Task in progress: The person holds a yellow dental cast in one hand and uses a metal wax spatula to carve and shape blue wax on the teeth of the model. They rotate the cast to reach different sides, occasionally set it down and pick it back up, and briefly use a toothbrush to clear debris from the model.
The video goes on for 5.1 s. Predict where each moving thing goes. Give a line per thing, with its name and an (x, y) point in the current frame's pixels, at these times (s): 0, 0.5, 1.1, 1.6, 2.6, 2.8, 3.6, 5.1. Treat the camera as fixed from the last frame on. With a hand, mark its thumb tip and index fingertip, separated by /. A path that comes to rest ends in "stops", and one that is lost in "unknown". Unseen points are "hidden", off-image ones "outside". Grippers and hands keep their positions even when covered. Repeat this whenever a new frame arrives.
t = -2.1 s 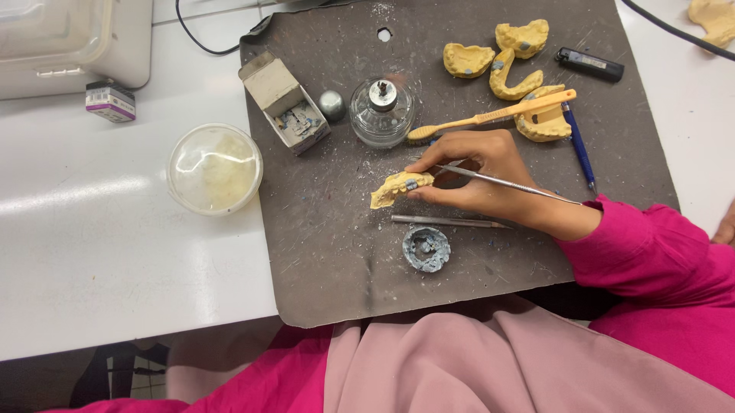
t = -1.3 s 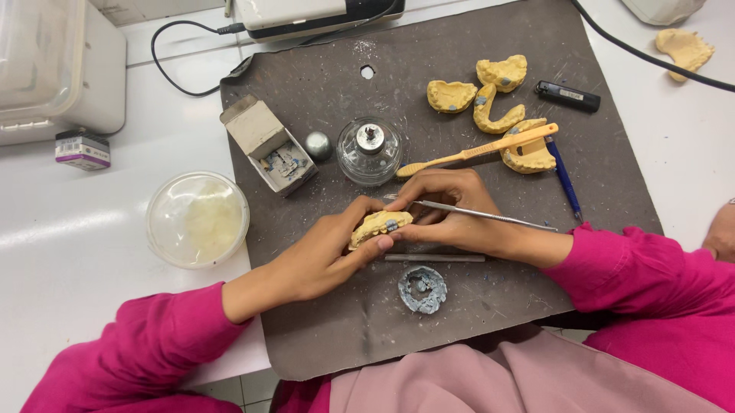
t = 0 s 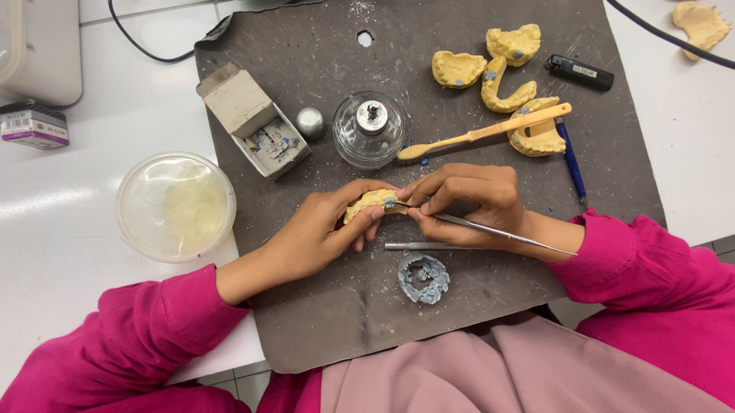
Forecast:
yellow partial dental cast with blue wax: (373, 204) (372, 206) (370, 207) (371, 207) (370, 207) (370, 207) (386, 219) (368, 217)
metal wax spatula: (483, 228) (485, 226) (482, 223) (486, 218) (490, 206) (492, 205) (492, 204) (467, 241)
left hand: (380, 211)/(395, 191) (378, 214)/(393, 196) (377, 214)/(391, 196) (377, 215)/(390, 195) (375, 215)/(388, 195) (376, 212)/(389, 199) (379, 223)/(385, 201) (368, 228)/(377, 203)
right hand: (412, 213)/(430, 212) (412, 217)/(425, 214) (414, 217)/(423, 212) (417, 214)/(426, 212) (418, 214)/(428, 212) (420, 213)/(434, 210) (423, 213)/(433, 207) (404, 229)/(412, 226)

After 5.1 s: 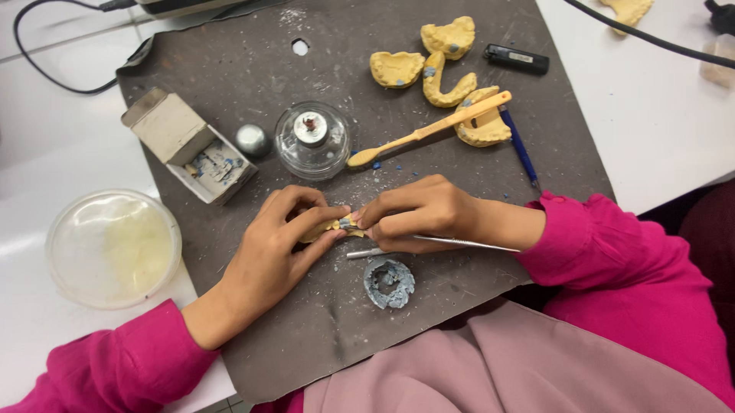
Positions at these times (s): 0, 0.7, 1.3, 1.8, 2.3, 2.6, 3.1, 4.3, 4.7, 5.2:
yellow partial dental cast with blue wax: (335, 226) (320, 224) (322, 218) (333, 213) (340, 212) (339, 214) stops
metal wax spatula: (434, 239) (442, 172) (596, 160) (466, 198) (405, 199) stops
yellow toothbrush: (431, 128) (431, 128) (431, 128) (431, 128) (450, 100) (414, 190) (429, 161) (412, 179) (414, 180) (448, 135)
left hand: (338, 237)/(342, 211) (323, 238)/(322, 206) (327, 230)/(326, 200) (336, 227)/(335, 195) (343, 227)/(342, 196) (341, 231)/(343, 196) (343, 231)/(342, 198) (343, 226)/(335, 198) (344, 228)/(334, 199) (351, 235)/(336, 199)
right hand: (373, 234)/(380, 230) (366, 181)/(382, 174) (520, 94)/(714, 15) (416, 152)/(410, 145) (425, 112)/(437, 98) (400, 203)/(392, 191) (399, 185)/(395, 176) (395, 188)/(392, 177) (395, 192)/(392, 180) (429, 145)/(410, 134)

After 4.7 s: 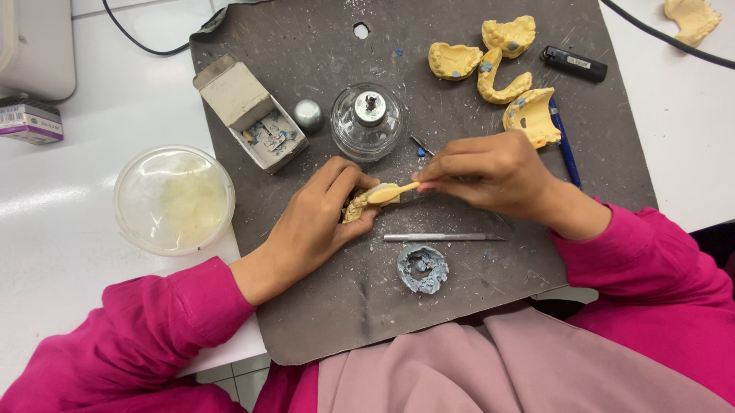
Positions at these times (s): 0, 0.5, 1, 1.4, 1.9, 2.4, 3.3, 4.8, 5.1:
yellow partial dental cast with blue wax: (367, 202) (372, 204) (371, 210) (370, 212) (373, 214) (377, 217) stops
metal wax spatula: (456, 179) (456, 179) (448, 184) (479, 187) (470, 150) (469, 171) (474, 164) stops
yellow toothbrush: (454, 173) (493, 132) (491, 149) stops
left hand: (374, 214)/(368, 184) (380, 222)/(370, 185) (367, 252)/(381, 188) (375, 268)/(376, 176) (382, 260)/(380, 181) stops
right hand: (429, 184)/(428, 172) (469, 142)/(452, 129) (437, 194)/(449, 178) (472, 182)/(464, 177) (454, 183)/(426, 196) (419, 199)/(428, 181) (420, 201)/(439, 187) stops

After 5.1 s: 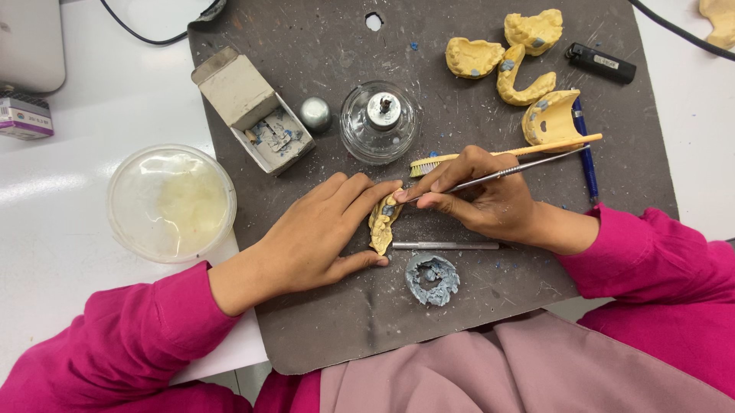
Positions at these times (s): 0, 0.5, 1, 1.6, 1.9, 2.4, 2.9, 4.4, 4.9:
metal wax spatula: (491, 177) (487, 159) (487, 158) (489, 162) (492, 172) (490, 165) (509, 171) (488, 236) (488, 237)
left hand: (384, 266)/(391, 181) (383, 264)/(395, 182) (384, 264)/(396, 182) (385, 264)/(394, 183) (384, 265)/(394, 182) (382, 264)/(395, 182) (375, 245)/(394, 194) (377, 226)/(393, 197) (377, 227)/(392, 197)
right hand: (428, 201)/(445, 186) (432, 189)/(446, 175) (434, 187)/(447, 173) (434, 192)/(448, 177) (433, 198)/(448, 184) (433, 195)/(447, 178) (438, 195)/(461, 174) (418, 224)/(444, 225) (420, 224)/(443, 226)

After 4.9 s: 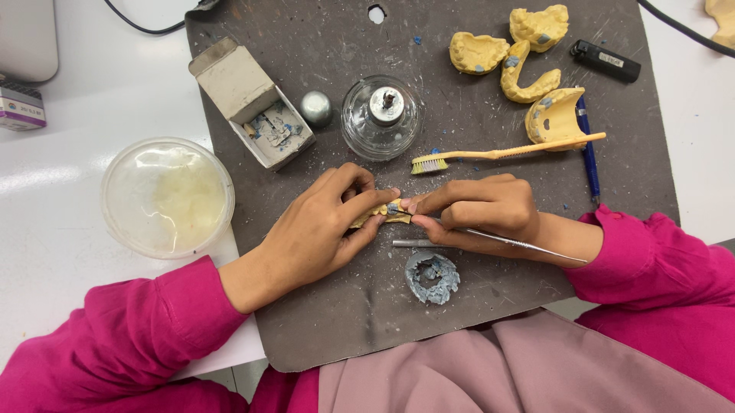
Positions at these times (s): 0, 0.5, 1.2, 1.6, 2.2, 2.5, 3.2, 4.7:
metal wax spatula: (488, 235) (495, 222) (494, 222) (494, 224) (495, 227) (496, 229) (497, 234) (592, 194)
left hand: (376, 223)/(392, 194) (372, 222)/(395, 194) (371, 220)/(392, 198) (371, 221)/(392, 197) (369, 221)/(391, 197) (371, 220)/(391, 197) (375, 226)/(387, 198) (381, 230)/(367, 194)
right hand: (420, 221)/(443, 224) (423, 219)/(458, 221) (422, 224)/(449, 222) (422, 224)/(453, 222) (420, 223)/(450, 222) (421, 222)/(452, 224) (421, 224)/(452, 227) (567, 173)/(488, 187)

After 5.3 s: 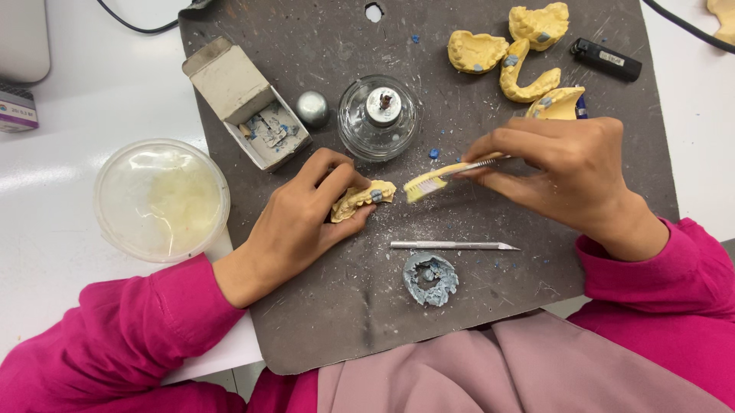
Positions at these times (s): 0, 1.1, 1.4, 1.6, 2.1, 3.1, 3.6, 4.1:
yellow partial dental cast with blue wax: (363, 200) (364, 202) (363, 202) (364, 201) (365, 201) (367, 205) (367, 213) (369, 222)
metal wax spatula: (505, 158) (476, 181) (470, 179) (489, 171) (471, 176) (488, 171) (484, 162) (478, 158)
yellow toothbrush: (496, 158) (461, 191) (455, 189) (472, 186) (454, 187) (466, 177) (475, 162) (470, 161)
left hand: (367, 211)/(358, 183) (368, 215)/(373, 186) (367, 214)/(371, 187) (368, 213)/(372, 188) (370, 213)/(369, 186) (365, 214)/(365, 187) (362, 225)/(366, 193) (381, 249)/(372, 189)
right hand: (465, 172)/(478, 155) (451, 205)/(450, 193) (445, 201)/(441, 189) (454, 201)/(450, 191) (443, 197)/(437, 185) (451, 192)/(445, 178) (459, 178)/(451, 166) (449, 177)/(445, 154)

